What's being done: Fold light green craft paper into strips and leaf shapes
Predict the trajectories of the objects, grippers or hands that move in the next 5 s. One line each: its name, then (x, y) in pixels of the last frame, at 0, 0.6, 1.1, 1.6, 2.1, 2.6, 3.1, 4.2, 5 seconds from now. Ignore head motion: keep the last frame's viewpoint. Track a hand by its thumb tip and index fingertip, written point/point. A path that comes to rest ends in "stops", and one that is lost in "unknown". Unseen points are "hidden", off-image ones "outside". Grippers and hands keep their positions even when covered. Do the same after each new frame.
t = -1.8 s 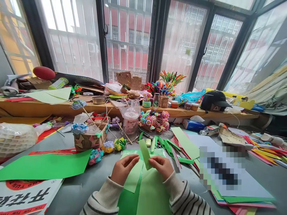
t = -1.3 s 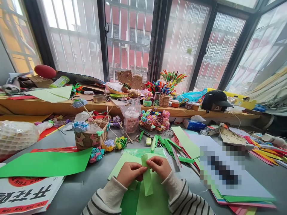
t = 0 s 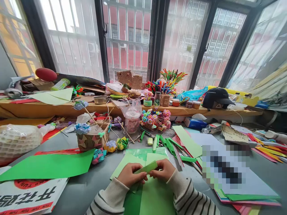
light green folded paper strip: (147, 168) (145, 167) (148, 167) (148, 165) (142, 162) (146, 164) (143, 163) (148, 176) (149, 187)
left hand: (149, 174)/(146, 176) (146, 171)/(143, 174) (146, 171)/(142, 173) (146, 169)/(143, 172) (143, 167)/(139, 170) (144, 167)/(140, 171) (147, 166)/(144, 171) (149, 171)/(144, 177) (148, 168)/(144, 172)
right hand: (149, 173)/(148, 174) (153, 169)/(153, 172) (150, 173)/(150, 175) (150, 169)/(150, 173) (156, 164)/(155, 166) (152, 165)/(154, 165) (147, 170)/(149, 175) (149, 166)/(152, 171) (148, 167)/(150, 173)

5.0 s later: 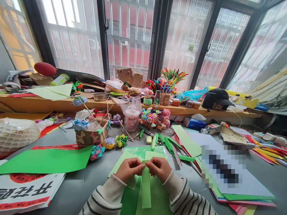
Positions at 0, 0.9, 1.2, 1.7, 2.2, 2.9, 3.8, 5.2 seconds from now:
light green folded paper strip: (146, 184) (145, 184) (145, 186) (145, 186) (145, 192) (142, 172) (139, 158) (142, 161)
left hand: (146, 165)/(142, 170) (145, 166)/(142, 168) (145, 167)/(140, 168) (144, 163)/(140, 168) (147, 173)/(141, 174) (147, 168)/(145, 173) (143, 159)/(141, 162) (144, 162)/(139, 166)
right hand: (146, 164)/(148, 171) (147, 162)/(150, 170) (147, 163)/(149, 171) (146, 164)/(148, 172) (144, 166)/(147, 171) (152, 155)/(153, 161) (149, 159)/(151, 162) (146, 165)/(146, 169)

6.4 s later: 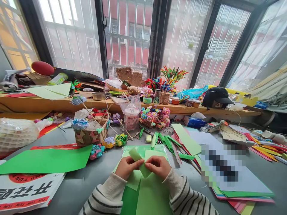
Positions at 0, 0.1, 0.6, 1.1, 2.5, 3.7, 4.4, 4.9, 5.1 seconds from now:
light green folded paper strip: (140, 162) (140, 162) (130, 154) (140, 155) (144, 149) (147, 168) (146, 175) stops
left hand: (145, 161)/(143, 162) (144, 160)/(142, 162) (135, 152)/(133, 152) (137, 154)/(135, 146) (134, 153)/(134, 150) (147, 166)/(151, 159) (147, 162)/(147, 162) (146, 159)/(142, 166) (146, 158)/(143, 164)
right hand: (146, 165)/(145, 167) (146, 165)/(145, 166) (153, 156)/(152, 157) (150, 159)/(147, 161) (153, 155)/(151, 156) (152, 156)/(150, 153) (150, 157)/(149, 154) (151, 159)/(146, 155) (151, 160)/(144, 155)

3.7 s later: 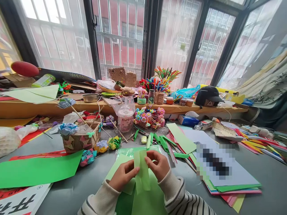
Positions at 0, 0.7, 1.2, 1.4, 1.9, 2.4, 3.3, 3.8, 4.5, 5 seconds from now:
light green folded paper strip: (142, 171) (141, 178) (141, 177) (140, 176) (140, 176) (140, 186) (139, 191) (137, 187) (136, 189) (140, 149)
left hand: (141, 169)/(145, 161) (142, 164)/(142, 165) (141, 162)/(136, 169) (140, 161)/(137, 167) (139, 161)/(132, 169) (143, 169)/(142, 173) (144, 174)/(141, 178) (143, 169)/(142, 172) (142, 171)/(143, 172) (140, 162)/(140, 163)
right hand: (146, 158)/(144, 155) (144, 159)/(144, 156) (146, 161)/(140, 158) (146, 162)/(138, 157) (145, 163)/(137, 158) (143, 162)/(142, 163) (142, 165)/(145, 170) (142, 163)/(145, 171) (141, 163)/(145, 169) (148, 154)/(151, 158)

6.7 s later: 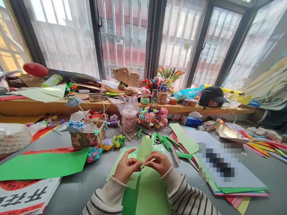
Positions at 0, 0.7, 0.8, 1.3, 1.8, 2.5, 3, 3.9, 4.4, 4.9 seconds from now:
light green folded paper strip: (145, 151) (143, 150) (143, 150) (143, 150) (145, 150) (149, 148) (141, 152) (144, 165) (145, 172) (144, 172)
left hand: (144, 162)/(136, 150) (146, 165)/(139, 153) (146, 166)/(139, 153) (146, 165)/(140, 154) (147, 166)/(140, 155) (148, 168)/(140, 155) (148, 167)/(142, 155) (144, 161)/(146, 157) (144, 160)/(144, 162) (143, 157)/(141, 164)
right hand: (145, 164)/(145, 163) (146, 161)/(150, 153) (145, 161)/(148, 156) (146, 159)/(148, 165) (146, 159)/(148, 165) (150, 155)/(151, 162) (149, 157)/(150, 161) (147, 159)/(147, 161) (149, 158)/(148, 157) (149, 163)/(143, 160)

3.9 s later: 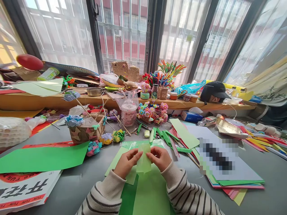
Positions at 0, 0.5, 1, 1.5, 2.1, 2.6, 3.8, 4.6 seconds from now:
light green folded paper strip: (144, 159) (144, 166) (143, 166) (142, 166) (143, 167) (144, 167) (140, 177) (142, 173)
left hand: (143, 155)/(145, 151) (144, 154)/(143, 156) (142, 152)/(140, 158) (141, 152)/(141, 151) (142, 152)/(141, 151) (140, 152)/(142, 151) (143, 155)/(143, 155) (146, 162)/(140, 153)
right hand: (147, 153)/(147, 155) (149, 152)/(147, 151) (148, 157)/(142, 154) (148, 157)/(143, 155) (149, 156)/(144, 154) (148, 159)/(142, 157) (144, 160)/(145, 165) (146, 156)/(147, 160)

